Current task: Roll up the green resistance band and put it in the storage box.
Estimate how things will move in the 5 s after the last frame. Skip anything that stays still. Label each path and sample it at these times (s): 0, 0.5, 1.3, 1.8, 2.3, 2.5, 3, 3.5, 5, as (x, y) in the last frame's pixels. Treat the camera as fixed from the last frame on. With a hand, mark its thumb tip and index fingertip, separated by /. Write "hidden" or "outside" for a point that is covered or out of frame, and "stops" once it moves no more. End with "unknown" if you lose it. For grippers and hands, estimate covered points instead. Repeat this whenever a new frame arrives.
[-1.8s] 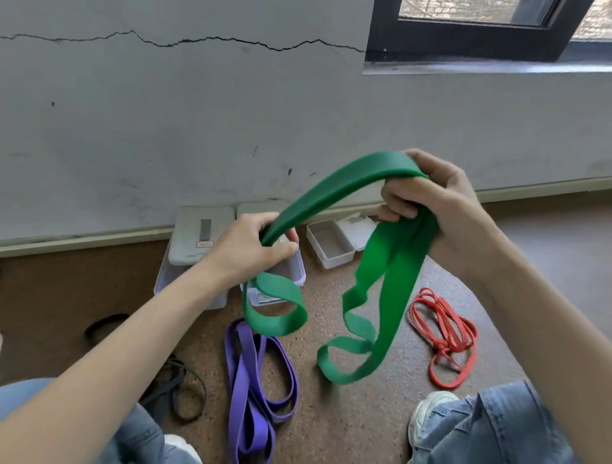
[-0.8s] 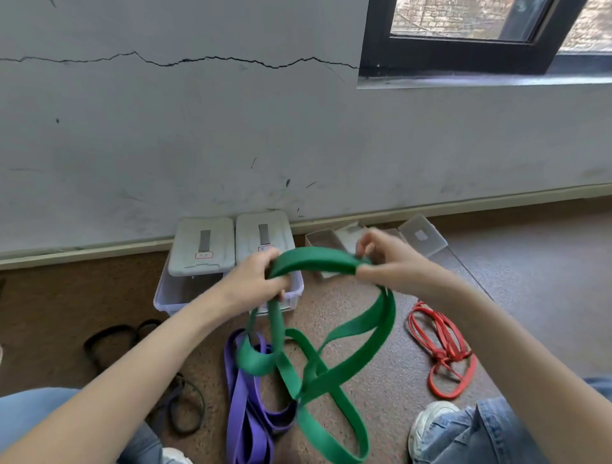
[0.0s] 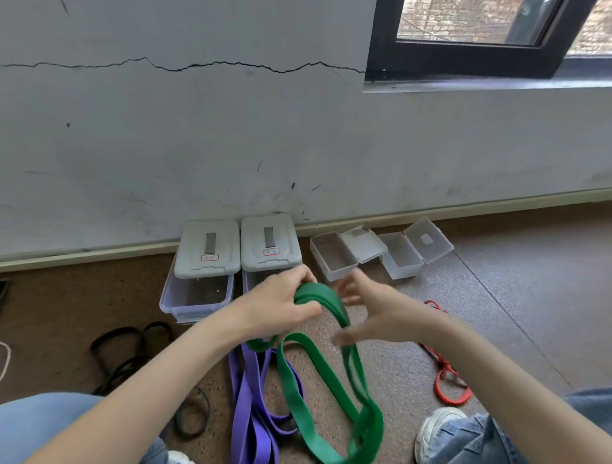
green resistance band: (339, 344) (346, 351) (349, 364) (343, 381) (341, 384) (329, 363) (328, 365) (312, 318) (311, 281)
left hand: (322, 303)/(320, 296) (325, 298)/(323, 302) (324, 294)/(332, 296) (313, 325)/(323, 309) (320, 320)/(324, 323) (312, 285)/(318, 283) (328, 319)/(329, 298) (307, 276)/(312, 265) (305, 263)/(305, 254)
right hand: (332, 343)/(328, 289) (320, 310)/(319, 283) (324, 283)/(327, 266) (320, 324)/(309, 305) (322, 328)/(325, 302) (312, 312)/(321, 280) (319, 325)/(318, 287) (314, 291)/(326, 271) (324, 280)/(332, 256)

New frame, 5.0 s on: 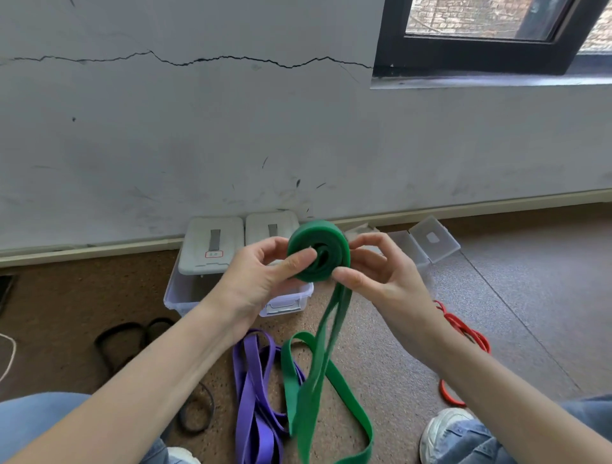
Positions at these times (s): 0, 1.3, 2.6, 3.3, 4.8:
green resistance band: (320, 277) (324, 266) (339, 295) (319, 266) (305, 253)
left hand: (315, 258)/(313, 249) (302, 247)/(313, 234) (334, 299)/(339, 268) (306, 251)/(316, 246) (294, 233)/(305, 235)
right hand: (334, 277)/(341, 252) (340, 268)/(351, 243) (363, 280)/(343, 254) (339, 282)/(353, 255) (335, 264)/(339, 252)

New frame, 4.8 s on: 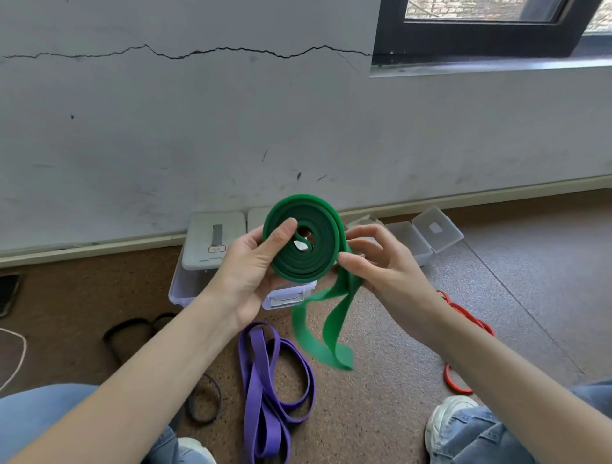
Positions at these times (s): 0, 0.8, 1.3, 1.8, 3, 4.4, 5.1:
green resistance band: (306, 244) (318, 266) (331, 286) (310, 248) (325, 281) (333, 256) (340, 227)
left hand: (295, 224)/(306, 226) (310, 235)/(316, 235) (322, 271)/(326, 253) (310, 251)/(305, 241) (310, 254)/(316, 250) (325, 249)/(324, 249) (334, 263)/(337, 247)
right hand: (337, 255)/(341, 242) (340, 266)/(341, 239) (342, 261)/(326, 233) (337, 259)/(340, 243) (352, 262)/(340, 241) (315, 289)/(347, 239) (335, 238)/(343, 231)

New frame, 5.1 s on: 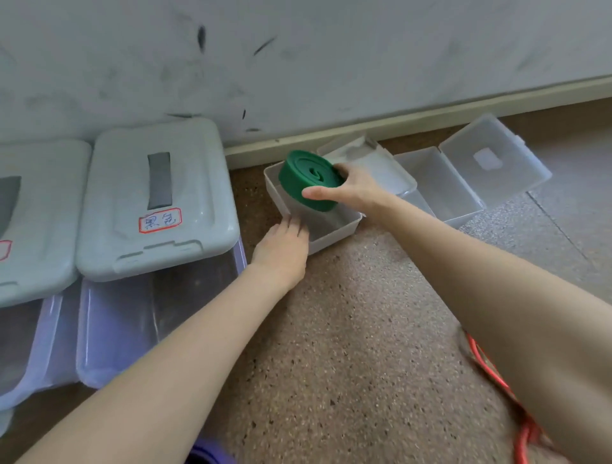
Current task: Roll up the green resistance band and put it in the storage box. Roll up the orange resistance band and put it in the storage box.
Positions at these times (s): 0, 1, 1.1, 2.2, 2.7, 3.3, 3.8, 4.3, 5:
green resistance band: (311, 179) (302, 222) (300, 222) (321, 239) stops
orange resistance band: (502, 387) (502, 387) (502, 387) (550, 372) outside hidden hidden hidden hidden
left hand: (301, 248)/(305, 210) (294, 278)/(294, 234) (295, 279)/(293, 234) (390, 416)/(390, 393) outside unknown
right hand: (301, 195)/(317, 176) (308, 241)/(314, 190) (300, 245)/(313, 195) (497, 386)/(500, 355) outside unknown

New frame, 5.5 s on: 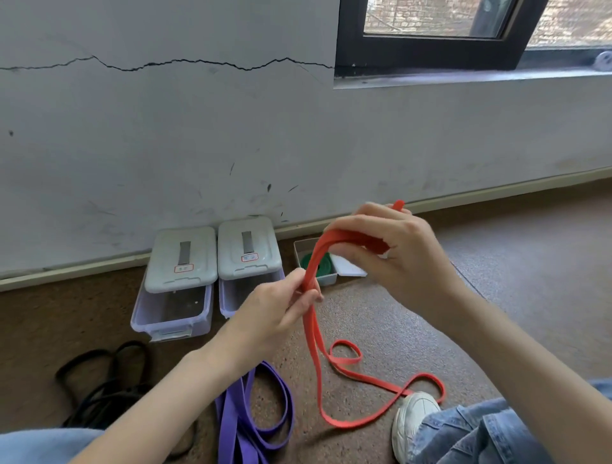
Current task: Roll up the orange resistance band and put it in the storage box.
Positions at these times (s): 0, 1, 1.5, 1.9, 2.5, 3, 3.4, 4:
orange resistance band: (320, 311) (331, 267) (325, 329) (349, 262) (329, 277) (336, 291) (328, 337) (324, 320)
left hand: (323, 291)/(322, 288) (299, 241)/(309, 248) (323, 286)/(317, 299) (319, 212)/(311, 227) (292, 217)/(297, 236) (326, 312)/(319, 314) (343, 268)/(329, 279) (314, 253)/(310, 267)
right hand: (330, 242)/(323, 228) (381, 219)/(365, 218) (350, 264)/(335, 259) (341, 291)/(317, 265) (369, 269)/(353, 264) (359, 240)/(358, 249) (333, 309)/(323, 300) (343, 325)/(329, 301)

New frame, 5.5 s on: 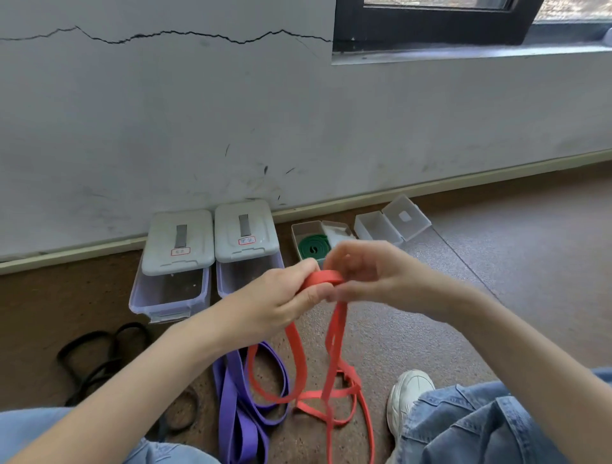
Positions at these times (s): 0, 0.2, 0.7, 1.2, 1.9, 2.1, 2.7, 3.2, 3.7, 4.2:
orange resistance band: (330, 344) (341, 331) (332, 346) (344, 327) (347, 322) (334, 335) (341, 330) (322, 353) (337, 354) (335, 353)
left hand: (333, 288)/(321, 296) (313, 273)/(308, 281) (323, 276)/(321, 299) (289, 285)/(299, 278) (277, 239)/(286, 237) (326, 289)/(332, 281) (312, 293)/(311, 283) (308, 284)/(321, 275) (303, 277)/(313, 277) (302, 303)/(314, 288)
right hand: (328, 299)/(321, 282) (355, 254)/(351, 236) (327, 293)/(316, 260) (342, 265)/(340, 259) (346, 250)/(343, 247) (323, 264)/(322, 259) (347, 236)/(349, 234) (311, 308)/(296, 247) (314, 294)/(297, 262) (315, 302)/(299, 281)

